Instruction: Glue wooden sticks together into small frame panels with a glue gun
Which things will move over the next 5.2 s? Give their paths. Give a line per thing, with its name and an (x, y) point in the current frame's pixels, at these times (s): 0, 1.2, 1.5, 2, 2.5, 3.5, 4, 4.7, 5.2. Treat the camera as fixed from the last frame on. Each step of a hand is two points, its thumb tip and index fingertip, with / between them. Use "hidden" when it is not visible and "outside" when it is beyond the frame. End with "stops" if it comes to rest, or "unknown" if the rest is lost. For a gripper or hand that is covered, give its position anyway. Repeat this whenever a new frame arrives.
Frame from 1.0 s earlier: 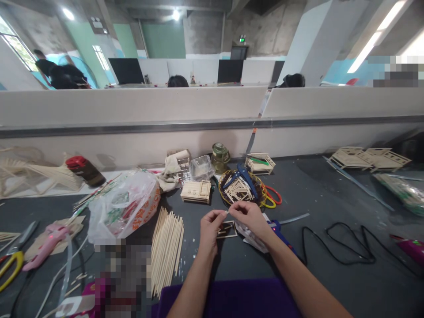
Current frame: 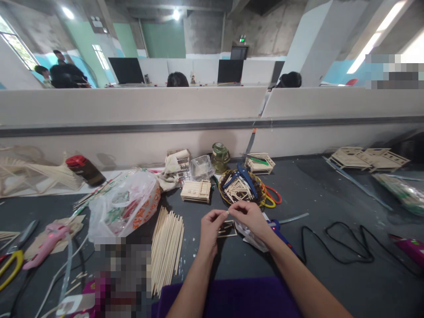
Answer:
right hand: (230, 210)/(230, 213) (230, 213)/(229, 214) (230, 213)/(229, 215) (231, 214)/(231, 217) (232, 212)/(231, 216) (238, 211)/(237, 215) (232, 211)/(232, 224) (276, 223)/(279, 228) (280, 236)/(276, 232)

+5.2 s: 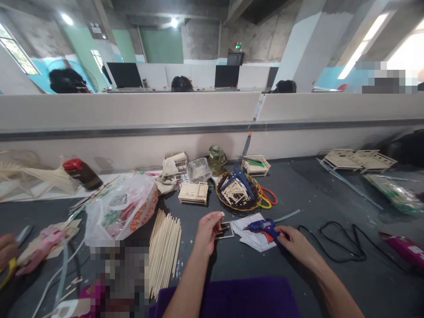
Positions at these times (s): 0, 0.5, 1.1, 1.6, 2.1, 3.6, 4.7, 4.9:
blue hot glue gun: (266, 227) (268, 229) (265, 221) (259, 221) stops
right hand: (275, 236)/(272, 233) (271, 238)/(274, 239) (261, 230)/(257, 234) (255, 228)/(253, 230) (254, 229)/(251, 223) stops

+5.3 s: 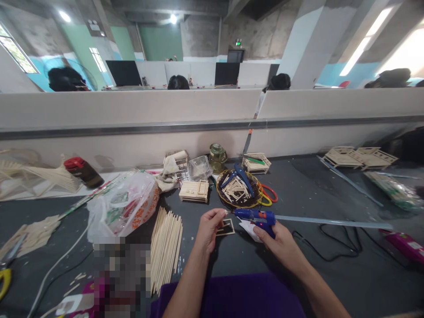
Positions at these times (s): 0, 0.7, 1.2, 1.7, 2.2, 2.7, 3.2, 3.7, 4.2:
blue hot glue gun: (260, 218) (261, 217) (272, 218) (264, 221) stops
right hand: (256, 228)/(252, 222) (256, 227)/(256, 231) (274, 220)/(281, 236) (249, 204)/(248, 206) (234, 199)/(235, 202) (231, 209)/(233, 212) (233, 213)/(234, 215) stops

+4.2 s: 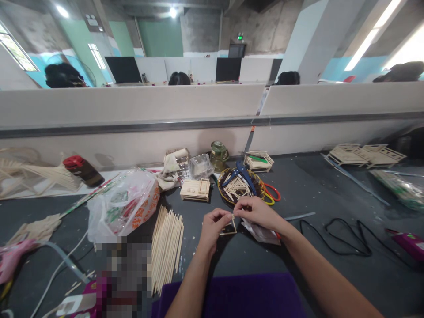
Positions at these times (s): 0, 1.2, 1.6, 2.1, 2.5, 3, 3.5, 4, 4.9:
small glued wooden stick piece: (232, 216) (232, 215) (224, 210) (224, 210) (223, 209) (225, 210) (227, 211) stops
short wooden stick: (234, 216) (240, 206) hidden hidden hidden hidden hidden hidden hidden
short wooden stick: hidden hidden hidden hidden (238, 195) (229, 209) stops
left hand: (232, 215)/(233, 218) (232, 215)/(232, 218) (224, 210)/(224, 211) (223, 210)/(223, 211) (223, 210)/(222, 211) (225, 210)/(225, 211) (226, 211)/(227, 213) stops
right hand: (236, 213)/(236, 216) (242, 202)/(242, 206) (248, 195)/(249, 199) (244, 197)/(244, 200) (241, 199)/(242, 201) (229, 211)/(231, 213) (231, 212)/(232, 215) stops

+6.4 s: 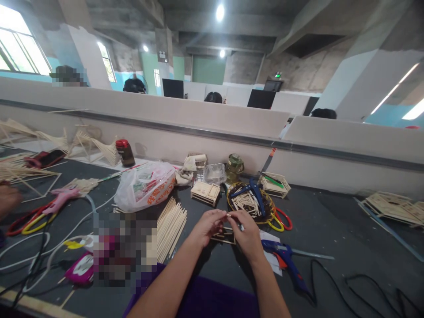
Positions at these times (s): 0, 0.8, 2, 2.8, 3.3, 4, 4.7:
left hand: (226, 212)/(227, 217) (228, 214)/(225, 221) (220, 208)/(222, 212) (218, 209)/(220, 210) (225, 212)/(225, 214) stops
right hand: (231, 219)/(227, 217) (231, 221)/(226, 218) (231, 220)/(228, 217) (228, 220)/(226, 217) (230, 219)/(227, 221) (229, 218)/(230, 218) (241, 216)/(237, 214)

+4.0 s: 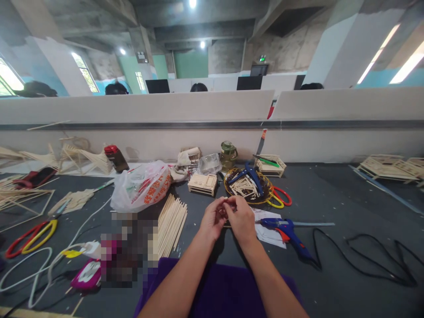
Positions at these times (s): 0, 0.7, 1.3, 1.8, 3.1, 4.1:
right hand: (227, 203)/(227, 203) (238, 199)/(234, 198) (236, 198)/(232, 196) (232, 199)/(230, 200) stops

